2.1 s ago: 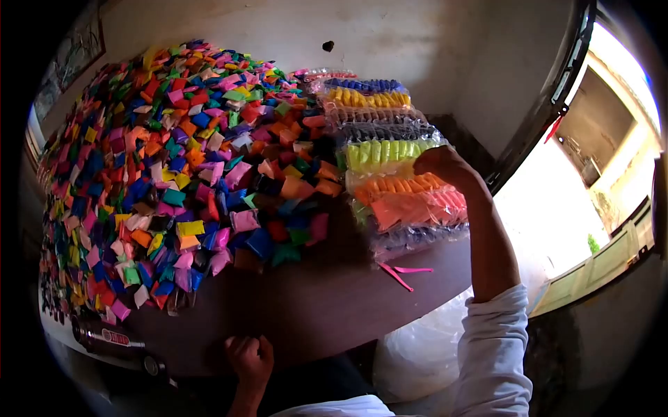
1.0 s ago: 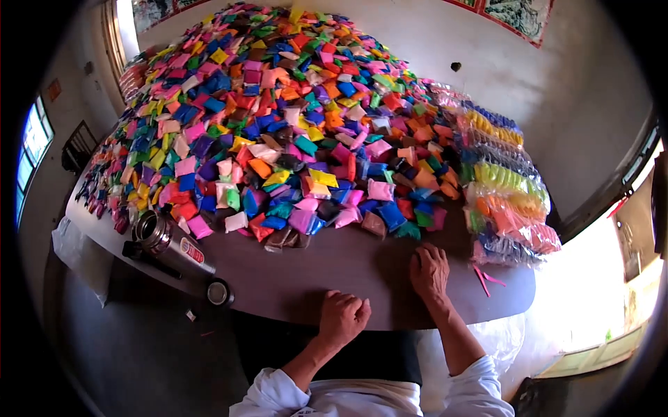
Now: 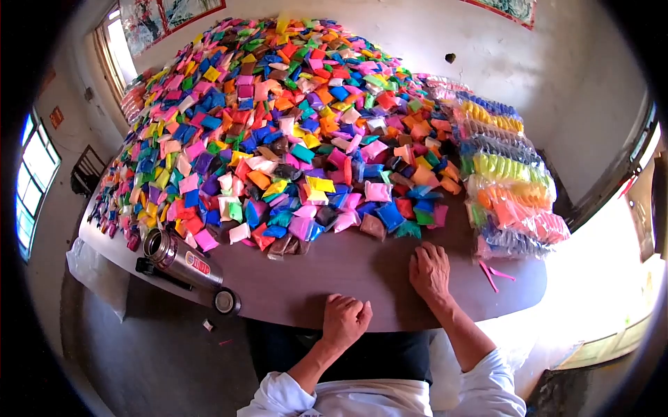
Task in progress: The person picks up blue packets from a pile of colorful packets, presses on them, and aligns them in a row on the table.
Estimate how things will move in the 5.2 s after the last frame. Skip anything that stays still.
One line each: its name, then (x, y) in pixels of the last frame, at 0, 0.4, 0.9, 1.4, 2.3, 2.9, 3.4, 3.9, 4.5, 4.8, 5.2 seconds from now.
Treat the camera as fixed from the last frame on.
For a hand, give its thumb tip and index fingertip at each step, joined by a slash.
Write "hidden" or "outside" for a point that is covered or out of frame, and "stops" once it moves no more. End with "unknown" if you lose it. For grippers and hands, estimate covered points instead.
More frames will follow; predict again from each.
blue packet: (424, 206) (424, 206) (424, 206) (421, 209) (415, 216) (368, 249) (360, 247) stops
left hand: (370, 304)/(360, 315) (370, 304)/(360, 315) (371, 279)/(352, 288) (373, 261)/(358, 273) (357, 253)/(349, 272) (360, 260)/(361, 268) (360, 255)/(358, 270) (360, 256)/(358, 270) (358, 255)/(356, 272) (362, 257)/(358, 271) (362, 258)/(359, 266)
right hand: (415, 258)/(419, 249) (414, 258)/(416, 248) (415, 256)/(416, 248) (413, 204)/(415, 197) (429, 201)/(424, 208) (363, 237)/(364, 240) (360, 240)/(356, 242) (355, 244)/(353, 247) (356, 242)/(357, 247) (356, 246)/(356, 247) (353, 248)/(353, 249)

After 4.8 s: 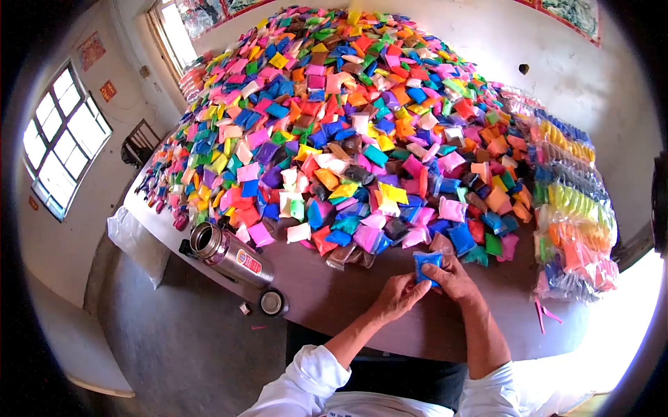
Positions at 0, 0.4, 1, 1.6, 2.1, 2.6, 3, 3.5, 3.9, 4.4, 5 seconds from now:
blue packet: (427, 268) (427, 266) (426, 266) (422, 264) (358, 291) (319, 291) stops
blue packet: (461, 239) (461, 239) (461, 239) (461, 239) (461, 239) (461, 239) (461, 239) (461, 239) (400, 313) (393, 316) (396, 320)
left hand: (428, 282)/(420, 294) (427, 283)/(421, 289) (425, 278)/(421, 292) (424, 304)/(413, 308) (394, 334)/(392, 330) (393, 339)/(391, 331) (394, 336)/(391, 335) (393, 334)/(390, 335) (396, 336)/(393, 332) (398, 337)/(391, 331) (398, 342)/(391, 332)
right hand: (424, 268)/(422, 268) (420, 270)/(420, 270) (427, 261)/(425, 272) (425, 259)/(420, 260) (361, 287)/(362, 281) (318, 288)/(324, 274) (411, 259)/(412, 258) (471, 251)/(474, 232) (412, 303)/(407, 298) (397, 328)/(393, 315) (399, 335)/(394, 326)

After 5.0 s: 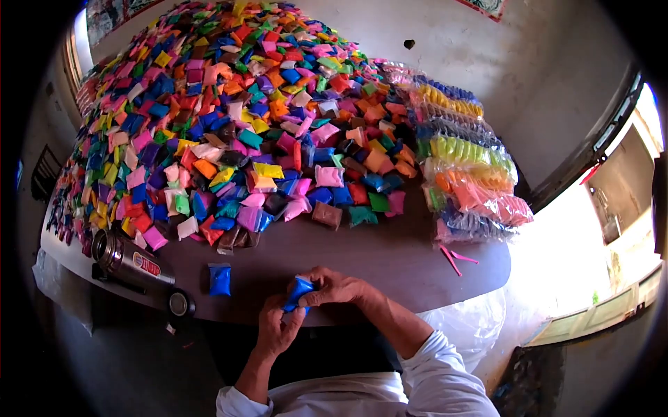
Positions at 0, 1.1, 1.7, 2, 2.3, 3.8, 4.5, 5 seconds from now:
blue packet: (299, 294) (300, 293) (299, 288) (299, 289) (298, 289) (298, 295) (299, 296) (262, 266)
left hand: (304, 313)/(296, 305) (303, 307)/(299, 306) (290, 300)/(298, 310) (293, 300)/(297, 312) (292, 301)/(296, 312) (293, 307)/(293, 310) (296, 303)/(296, 312) (299, 305)/(292, 312)
right hand: (302, 306)/(295, 298) (294, 293)/(298, 298) (299, 294)/(291, 285) (296, 299)/(290, 284) (296, 295)/(291, 287) (305, 305)/(302, 300) (304, 301)/(299, 294) (272, 265)/(278, 261)

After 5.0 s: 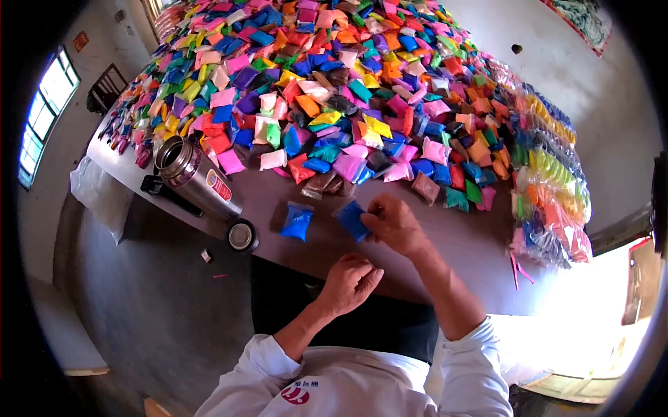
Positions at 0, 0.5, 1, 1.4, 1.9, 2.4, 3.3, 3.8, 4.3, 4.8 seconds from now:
blue packet: (353, 220) (327, 226) stops
blue packet: (441, 174) (441, 174) (441, 174) (441, 174) (438, 213) (380, 262) (386, 261) (383, 261) (365, 233) (353, 232)
right hand: (364, 222)/(370, 219) (332, 228)/(340, 219) (377, 197)/(380, 194) (447, 181)/(446, 163) (456, 209)/(442, 208) (378, 269)/(376, 262) (389, 260)/(383, 260) (384, 261)/(380, 261) (365, 229)/(373, 219) (358, 217)/(369, 208)

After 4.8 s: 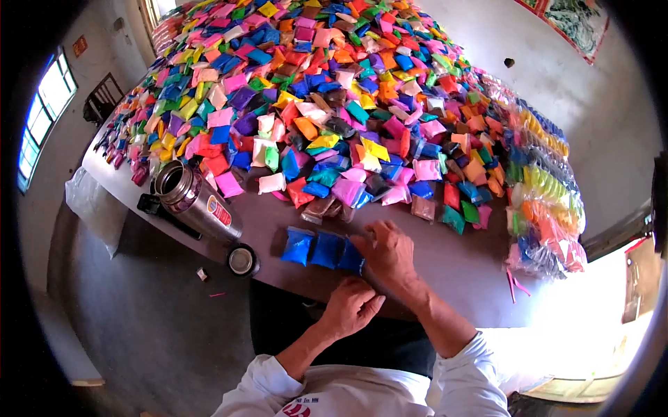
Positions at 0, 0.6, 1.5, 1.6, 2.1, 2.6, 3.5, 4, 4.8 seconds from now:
blue packet: (316, 190) (332, 192) (391, 295) (391, 295) (395, 293) (399, 288) (382, 263) (387, 268) (387, 268)
blue packet: (362, 198) (362, 198) (362, 198) (362, 198) (362, 198) (362, 198) (362, 198) (362, 198) (388, 257)
right hand: (358, 241)/(368, 232) (341, 193)/(347, 194) (392, 291)/(387, 294) (393, 289)/(390, 293) (394, 289)/(391, 294) (393, 294)/(397, 299) (392, 276)/(395, 243) (388, 220)/(386, 202) (407, 255)/(396, 254)

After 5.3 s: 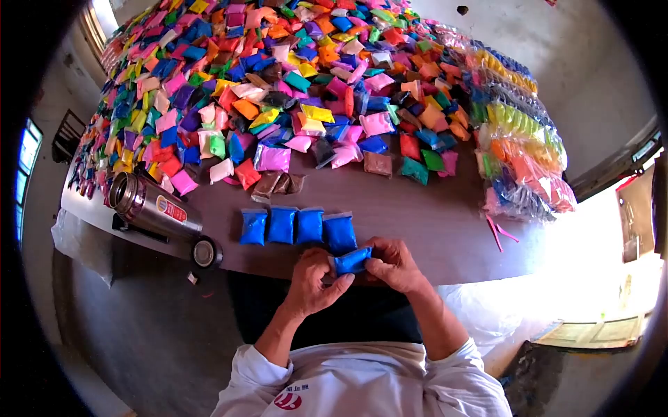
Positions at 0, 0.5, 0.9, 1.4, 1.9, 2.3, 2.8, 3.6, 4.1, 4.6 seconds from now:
blue packet: (352, 261) (354, 260) (377, 246) (368, 228) stops
blue packet: (374, 144) (374, 144) (374, 144) (374, 144) (374, 144) (374, 144) (374, 144) (386, 193) (359, 266) (355, 266)
right hand: (364, 263)/(359, 256) (355, 270)/(352, 267) (373, 255)/(369, 248) (375, 252)/(378, 224) (383, 241)/(384, 226) (371, 244)/(370, 231) (362, 152)/(361, 137) (400, 188)/(396, 198) (373, 264)/(363, 261) (353, 271)/(348, 261)

